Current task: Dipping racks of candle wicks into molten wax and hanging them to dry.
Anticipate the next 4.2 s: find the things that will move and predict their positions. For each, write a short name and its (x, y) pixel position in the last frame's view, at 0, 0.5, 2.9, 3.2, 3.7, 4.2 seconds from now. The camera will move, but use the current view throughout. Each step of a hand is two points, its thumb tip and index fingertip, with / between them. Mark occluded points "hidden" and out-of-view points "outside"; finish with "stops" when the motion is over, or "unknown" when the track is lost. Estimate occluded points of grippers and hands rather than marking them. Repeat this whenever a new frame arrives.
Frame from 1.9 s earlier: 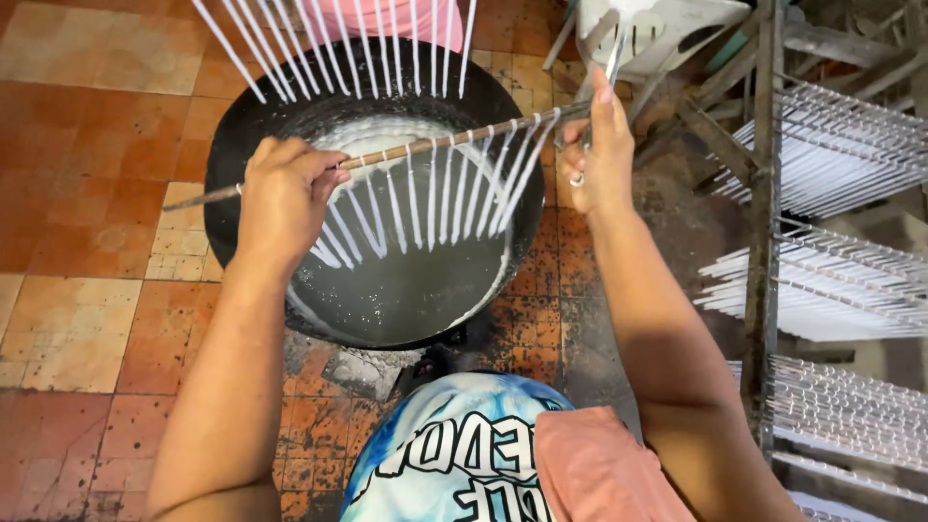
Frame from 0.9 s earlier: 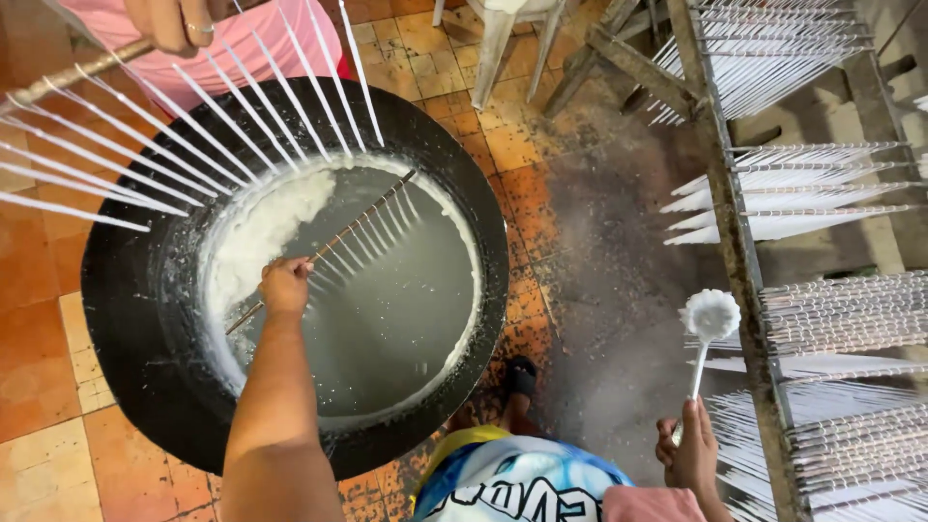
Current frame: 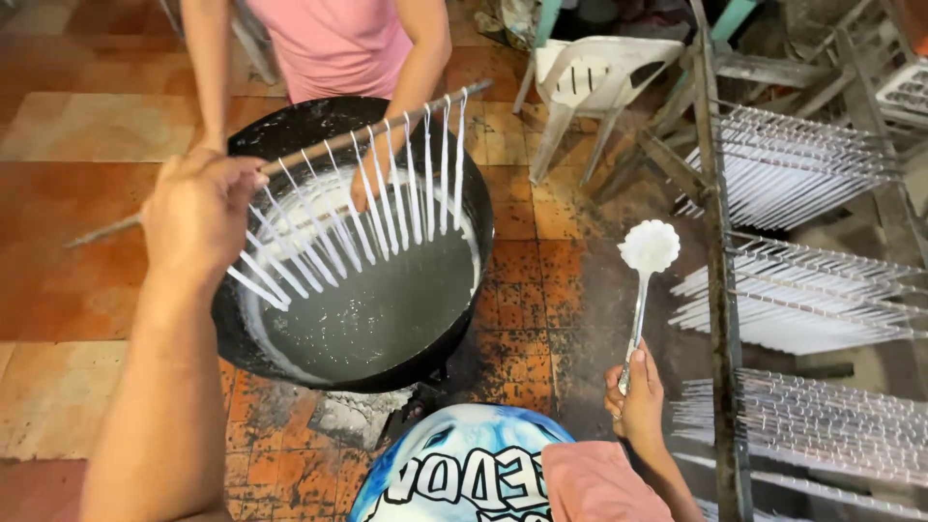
wax-coated metal ladle: (642, 293) (648, 292) outside outside outside outside
wooden rod of wax-coated wicks: (290, 160) (253, 140) hidden outside outside outside
left hand: (258, 176)/(261, 166) (214, 147)/(221, 142) unknown
right hand: (639, 354)/(634, 335) (662, 355)/(651, 335) outside outside outside outside

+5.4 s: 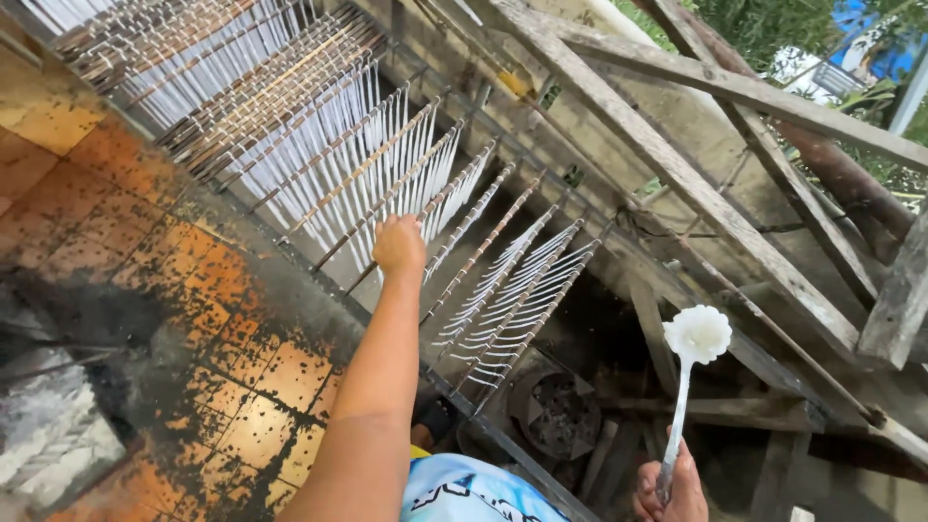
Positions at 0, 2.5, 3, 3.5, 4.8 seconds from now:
wax-coated metal ladle: (684, 384) hidden hidden (377, 174) (688, 467)
wooden rod of wax-coated wicks: (428, 220) (430, 200) stops
left hand: (415, 224)/(415, 219) (236, 178)/(235, 171) (233, 196)/(228, 190) (222, 210)/(220, 216) (407, 285)/(393, 279)

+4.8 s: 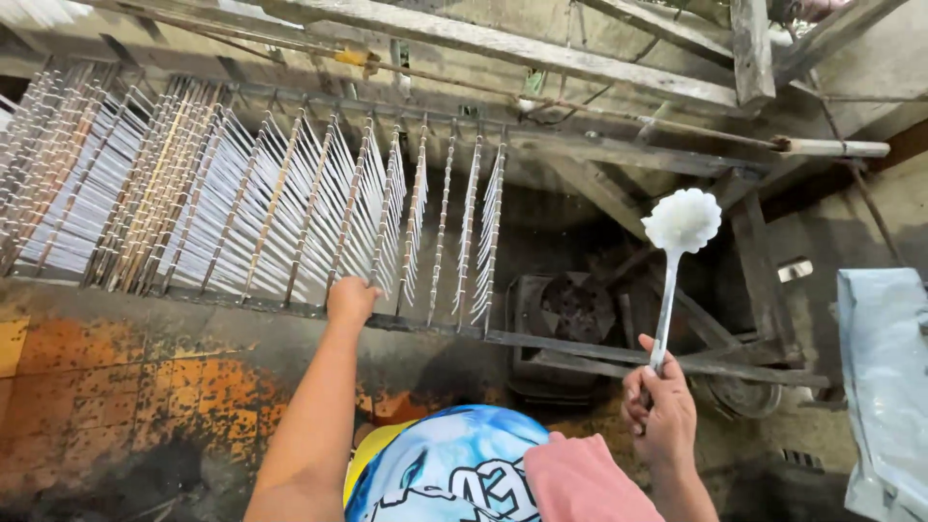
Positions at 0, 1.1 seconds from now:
wax-coated metal ladle: (671, 276) outside
wooden rod of thinly coated wicks: (383, 215) outside
left hand: (381, 291)/(367, 294) outside
right hand: (645, 369)/(642, 339) outside/(35, 187)

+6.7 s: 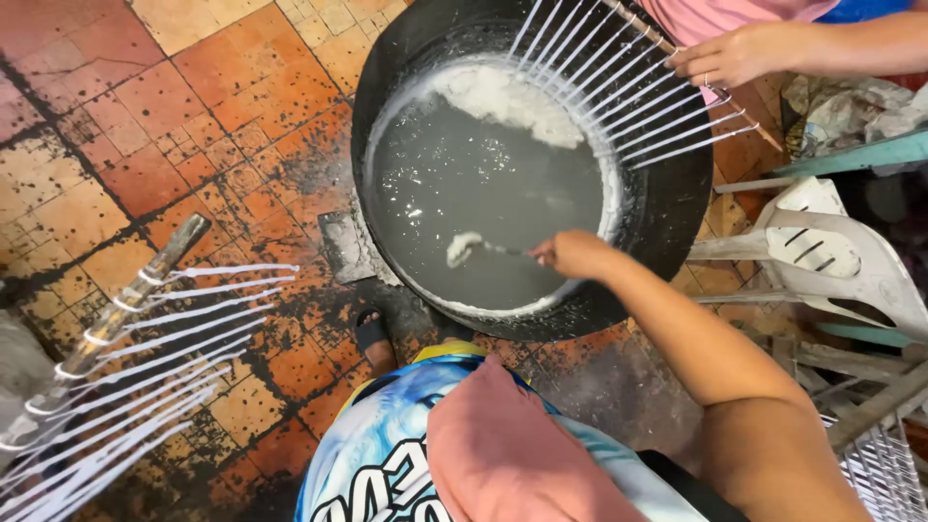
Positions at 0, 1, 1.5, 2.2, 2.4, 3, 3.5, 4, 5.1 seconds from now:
wax-coated metal ladle: (496, 249) (447, 108) (473, 274) (521, 326) (549, 342) (654, 439) (635, 461) (599, 465) (607, 459)
wooden rod of thinly coated wicks: hidden hidden hidden (399, 37) (499, 48) (512, 175) (470, 203) (472, 193) (475, 191)
right hand: (537, 262)/(529, 260) (473, 163)/(467, 147) (496, 375)/(492, 343) (521, 416)/(513, 393) (537, 434)/(523, 412) (575, 499)/(584, 478) (559, 508)/(564, 497) (526, 503)/(530, 493) (527, 506)/(537, 494)

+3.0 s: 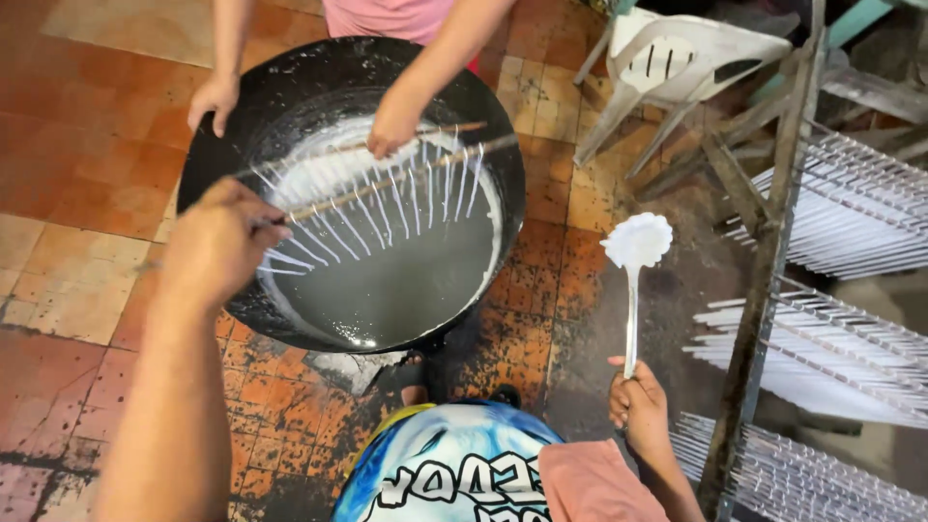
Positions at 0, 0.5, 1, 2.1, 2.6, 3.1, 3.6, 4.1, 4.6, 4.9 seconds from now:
wax-coated metal ladle: (634, 290) (637, 319) (621, 346) (626, 337) (660, 248) (658, 242) (657, 241) (663, 245) (661, 261) (644, 273)
wooden rod of thinly coated wicks: (326, 206) (374, 248) (381, 240) (378, 237) (360, 203) (321, 134) (262, 111) (289, 110) (360, 202) (378, 228)
left hand: (287, 234)/(278, 216) (356, 260)/(357, 257) (365, 252)/(366, 249) (364, 249)/(362, 247) (341, 221)/(328, 212) (292, 163)/(276, 142) (247, 139)/(209, 121) (251, 148)/(233, 122) (335, 219)/(330, 211) (357, 242)/(357, 239)
right hand: (620, 387)/(612, 365) (611, 404)/(609, 392) (588, 424)/(586, 414) (595, 426)/(596, 410) (629, 343)/(657, 304) (637, 331)/(644, 294) (638, 332)/(642, 296) (637, 331)/(628, 309) (636, 333)/(628, 316) (618, 341)/(606, 330)

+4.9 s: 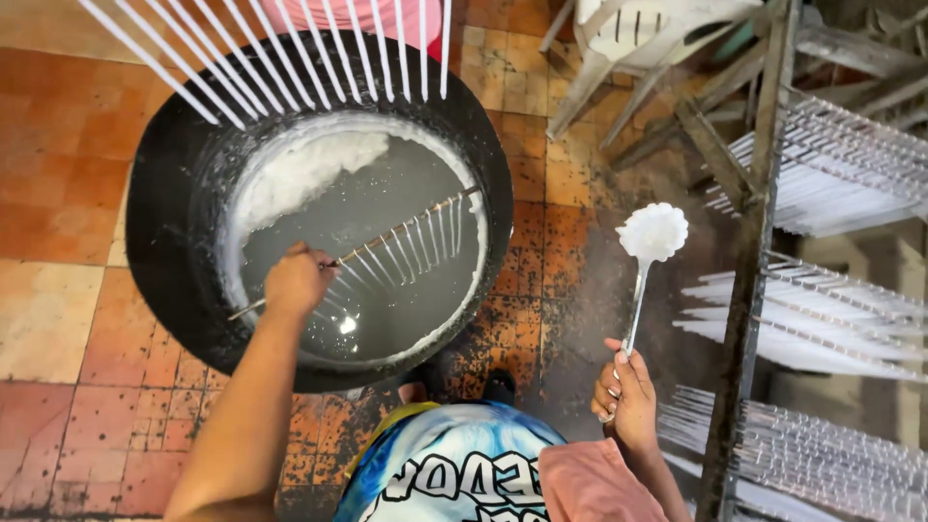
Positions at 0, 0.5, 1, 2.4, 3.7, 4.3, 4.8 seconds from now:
wax-coated metal ladle: (641, 283) (631, 320) (628, 323) (652, 283) (620, 276) (605, 299) (599, 308)
wooden rod of thinly coated wicks: (355, 252) (360, 243) (356, 244) (239, 177) (327, 229) (351, 247) (356, 246)
left hand: (335, 271)/(334, 265) (351, 254)/(348, 251) (348, 252)/(348, 251) (192, 228)/(163, 201) (298, 247)/(290, 234) (324, 259)/(325, 254) (332, 256)/(331, 251)
right hand: (620, 356)/(606, 343) (601, 384)/(591, 375) (600, 387)/(589, 380) (644, 362)/(631, 346) (603, 353)/(597, 340) (578, 368)/(577, 355) (564, 378)/(565, 365)

